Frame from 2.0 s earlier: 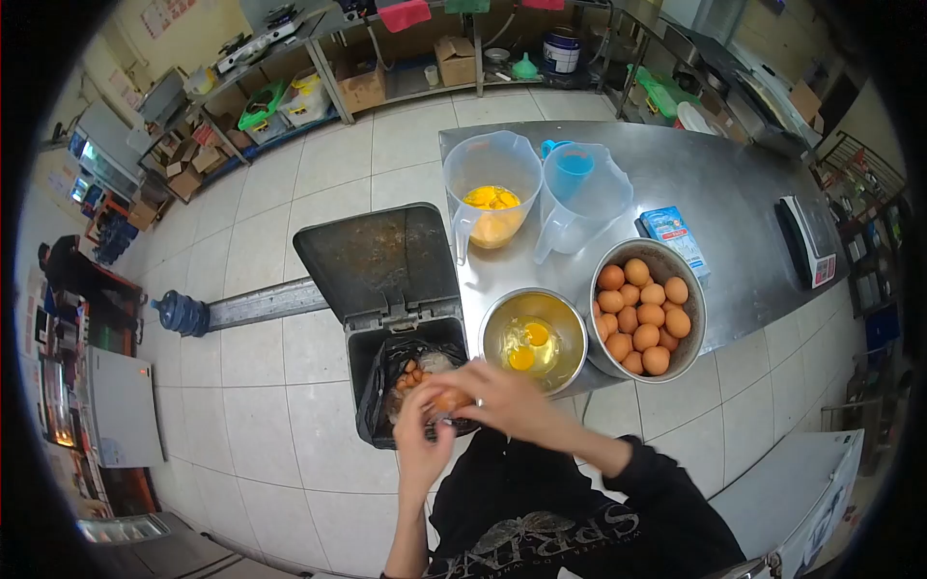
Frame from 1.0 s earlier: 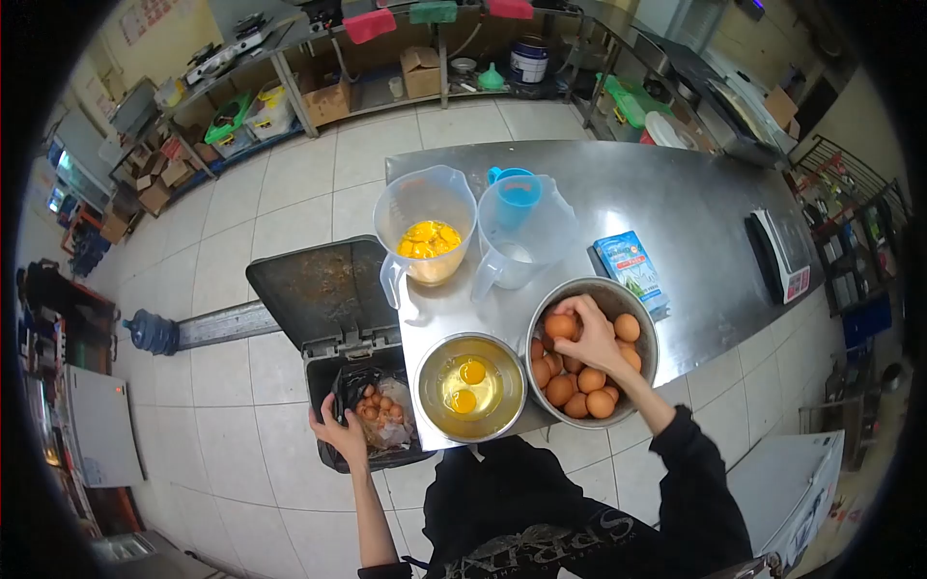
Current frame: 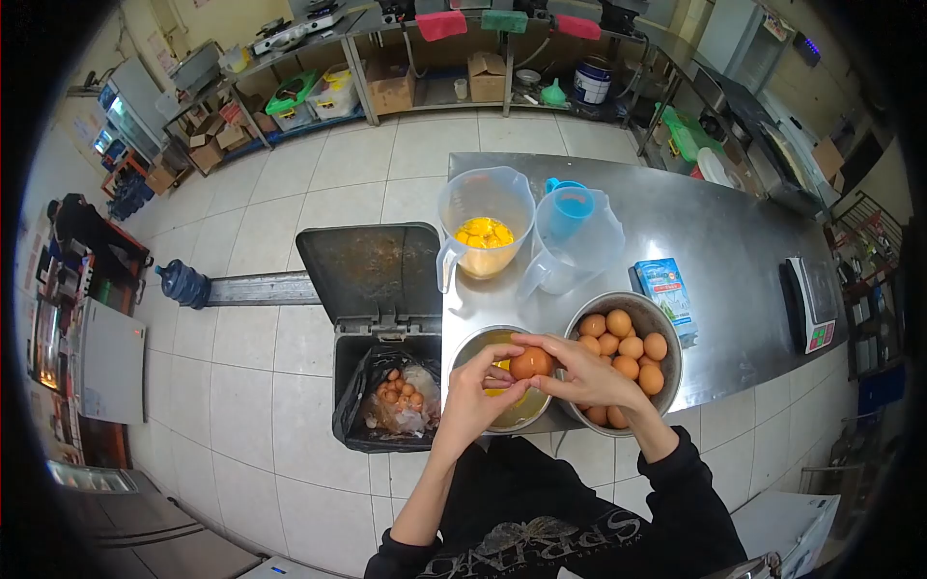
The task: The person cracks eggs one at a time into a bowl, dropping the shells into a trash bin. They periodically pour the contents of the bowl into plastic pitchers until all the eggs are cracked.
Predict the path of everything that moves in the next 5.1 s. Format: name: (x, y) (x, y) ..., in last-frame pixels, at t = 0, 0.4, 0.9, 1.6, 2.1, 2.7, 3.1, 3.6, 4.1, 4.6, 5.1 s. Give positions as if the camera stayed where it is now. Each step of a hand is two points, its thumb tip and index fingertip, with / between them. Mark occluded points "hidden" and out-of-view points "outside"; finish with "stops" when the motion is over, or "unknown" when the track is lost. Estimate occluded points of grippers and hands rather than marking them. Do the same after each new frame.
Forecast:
brown egg: (530, 363) (493, 371) (396, 408) hidden hidden hidden hidden hidden hidden hidden hidden
brown egg: (618, 323) (618, 323) (617, 321) (559, 333) (537, 361) (496, 362) (500, 364) (495, 370) (406, 417) hidden hidden
brown egg: (655, 346) (655, 346) (655, 346) (655, 346) (655, 346) (655, 346) (655, 346) (655, 346) (655, 346) (638, 331) (560, 331)
left hand: (523, 382)/(520, 349) (482, 383)/(487, 356) (407, 411)/(385, 388) (452, 363)/(444, 345) (533, 379)/(527, 343) (496, 378)/(488, 352) (500, 378)/(496, 353) (488, 380)/(493, 360) (402, 433)/(398, 418) (392, 419)/(382, 422) (397, 378)/(397, 357)
right hand: (535, 375)/(519, 344) (516, 382)/(488, 351) (610, 330)/(620, 311) (550, 349)/(547, 324) (539, 370)/(526, 343) (508, 372)/(486, 345) (512, 374)/(492, 344) (525, 379)/(492, 355) (507, 390)/(497, 356) (630, 336)/(628, 318) (553, 343)/(550, 318)

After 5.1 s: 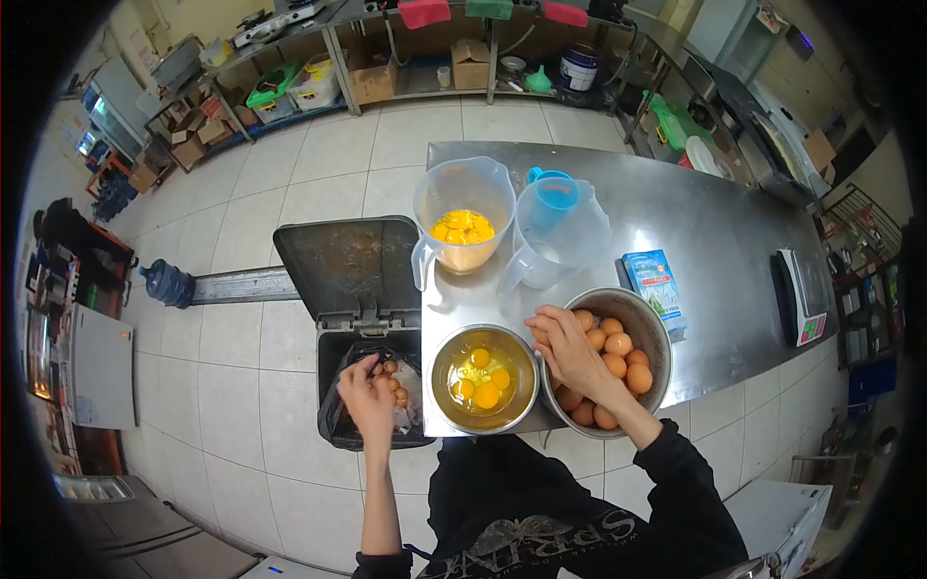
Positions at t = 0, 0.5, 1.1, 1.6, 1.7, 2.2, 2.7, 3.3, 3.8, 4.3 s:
brown egg: (543, 331) (517, 367) (471, 372) (433, 398) (388, 412) hidden hidden hidden hidden hidden
brown egg: (639, 378) (639, 378) (639, 378) (639, 378) (639, 378) (575, 336) (512, 360) (472, 370) (384, 407) hidden
left hand: (375, 380)/(375, 359) (513, 390)/(507, 353) (475, 387)/(470, 365) (455, 402)/(431, 377) (412, 416)/(389, 388) (382, 380)/(351, 357) (516, 381)/(510, 338) (467, 387)/(464, 363) (391, 409)/(360, 379) (391, 396)/(373, 376)
right hand: (535, 344)/(532, 317) (522, 380)/(503, 347) (500, 383)/(467, 355) (544, 395)/(538, 353) (620, 386)/(621, 344) (559, 354)/(569, 313) (509, 362)/(501, 336) (500, 384)/(468, 357) (631, 374)/(617, 346) (621, 358)/(610, 326)

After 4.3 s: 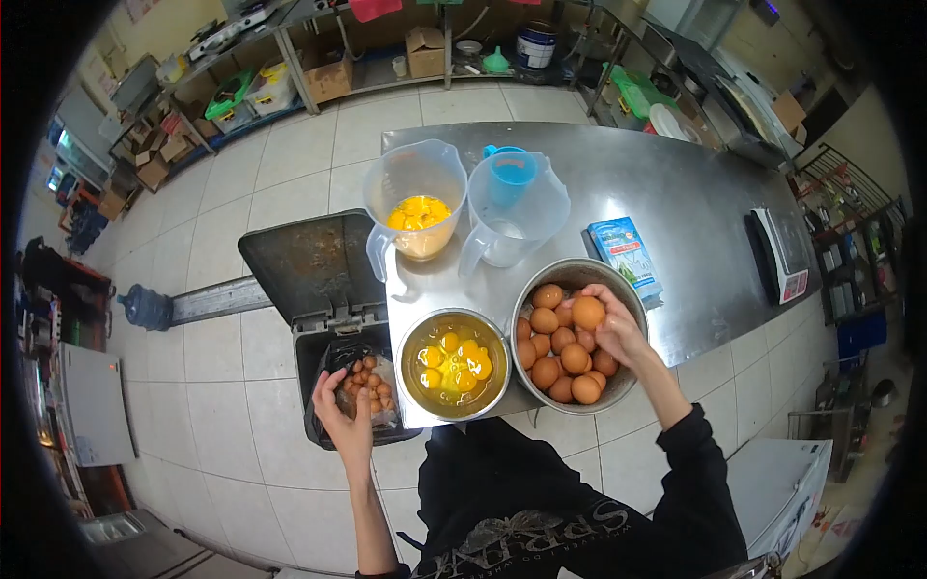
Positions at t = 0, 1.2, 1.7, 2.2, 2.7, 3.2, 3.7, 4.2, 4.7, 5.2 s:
brown egg: (588, 311) (468, 349) (440, 349) (442, 347) (354, 416) hidden hidden hidden hidden hidden
brown egg: (574, 358) (574, 358) (574, 358) (572, 353) (571, 349) (537, 309) (469, 337) (452, 346) (431, 354) hidden
left hand: (362, 392)/(342, 373) (470, 366)/(456, 334) (451, 367)/(434, 336) (432, 369)/(428, 346) (373, 424)/(343, 406) (350, 390)/(327, 376) (471, 360)/(457, 319) (466, 363)/(451, 326) (441, 369)/(425, 349) (357, 396)/(332, 392)
right hand: (592, 330)/(577, 298) (479, 365)/(452, 332) (454, 358)/(428, 331) (469, 353)/(428, 336) (570, 362)/(569, 335) (528, 326)/(527, 290) (474, 334)/(462, 315) (467, 356)/(444, 321) (463, 375)/(427, 338) (576, 374)/(558, 356)

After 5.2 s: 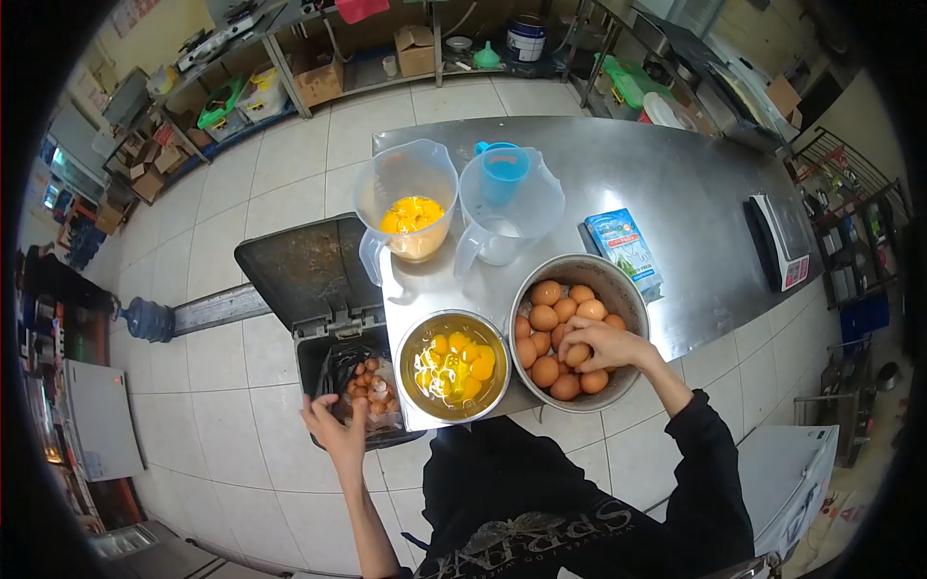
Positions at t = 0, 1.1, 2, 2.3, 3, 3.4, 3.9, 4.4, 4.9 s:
brown egg: (577, 352) (469, 349) (438, 389) hidden hidden hidden hidden hidden hidden
brown egg: (589, 311) (589, 311) (589, 311) (585, 312) (485, 327) (504, 302) (458, 370) (434, 358) (394, 392)
left hand: (358, 402)/(333, 399) (469, 368)/(456, 332) (463, 401)/(431, 371) (361, 413)/(324, 394) (463, 360)/(445, 316) (443, 359)/(430, 319) (457, 387)/(450, 354) (431, 368)/(430, 340) (415, 399)/(397, 374)
right hand: (577, 372)/(558, 354) (476, 361)/(456, 326) (496, 373)/(486, 330) (586, 325)/(571, 302) (478, 335)/(475, 305) (499, 316)/(495, 287) (460, 383)/(449, 349) (446, 370)/(430, 335) (421, 412)/(419, 362)

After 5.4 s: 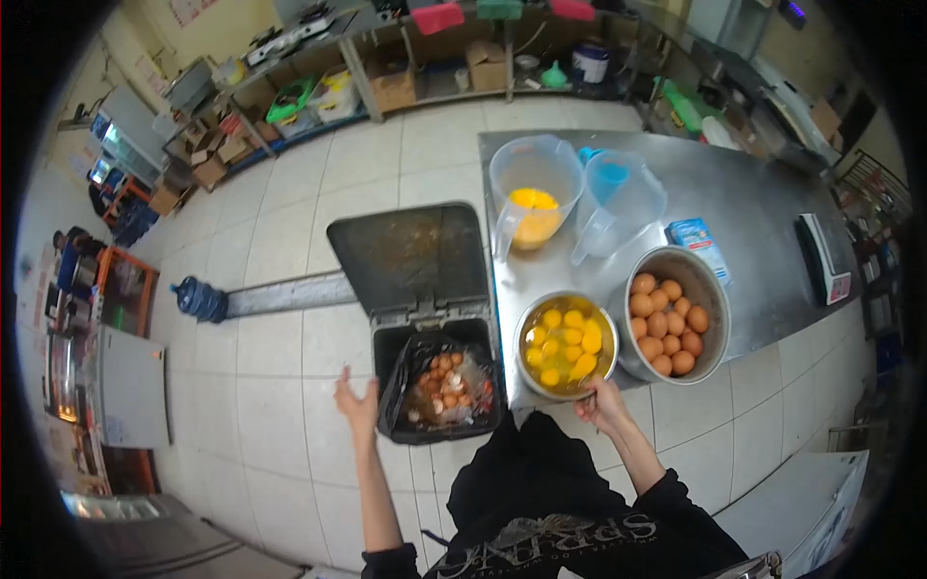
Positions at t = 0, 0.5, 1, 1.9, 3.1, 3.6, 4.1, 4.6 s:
small steel mixing bowl: (565, 345) (576, 178) (553, 127) (584, 251) (573, 344) stops
brown egg: hidden hidden hidden hidden (634, 287) (624, 307) (575, 331) (579, 346)
left hand: (372, 382)/(343, 369) (439, 186)/(428, 167) (478, 151)/(486, 165) (509, 279)/(491, 248) (495, 337)/(472, 324) (629, 325)/(618, 288) (585, 345)/(573, 320) (594, 359)/(573, 331)
right hand: (586, 382)/(578, 383) (632, 216)/(618, 229) (600, 142)/(598, 104) (627, 288)/(620, 304) (625, 301)/(625, 276) (625, 313)/(605, 298) (587, 337)/(569, 319) (584, 367)/(571, 327)

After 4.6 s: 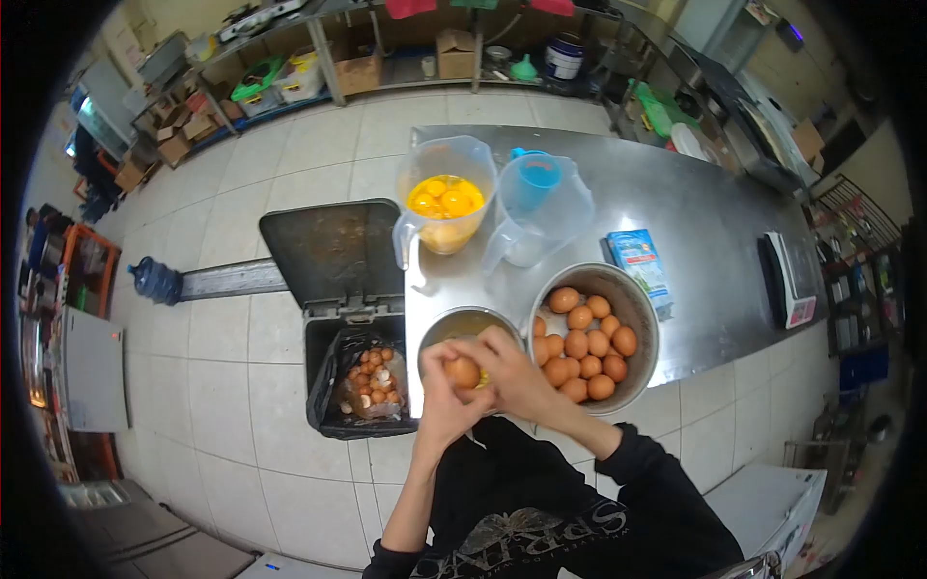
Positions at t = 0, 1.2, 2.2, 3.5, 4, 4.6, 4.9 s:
brown egg: hidden (512, 322) (456, 353) hidden hidden hidden hidden
brown egg: hidden hidden hidden (562, 308) (506, 325) (455, 349) (461, 372)
left hand: (482, 384)/(457, 354) (491, 350)/(484, 311) (460, 369)/(446, 338) (353, 382)/(343, 369) (506, 348)/(497, 307) (458, 366)/(453, 334) (485, 383)/(452, 348)
right hand: (468, 393)/(451, 351) (505, 334)/(499, 306) (485, 369)/(449, 330) (570, 306)/(557, 293) (508, 325)/(503, 302) (485, 359)/(454, 330) (477, 388)/(463, 329)

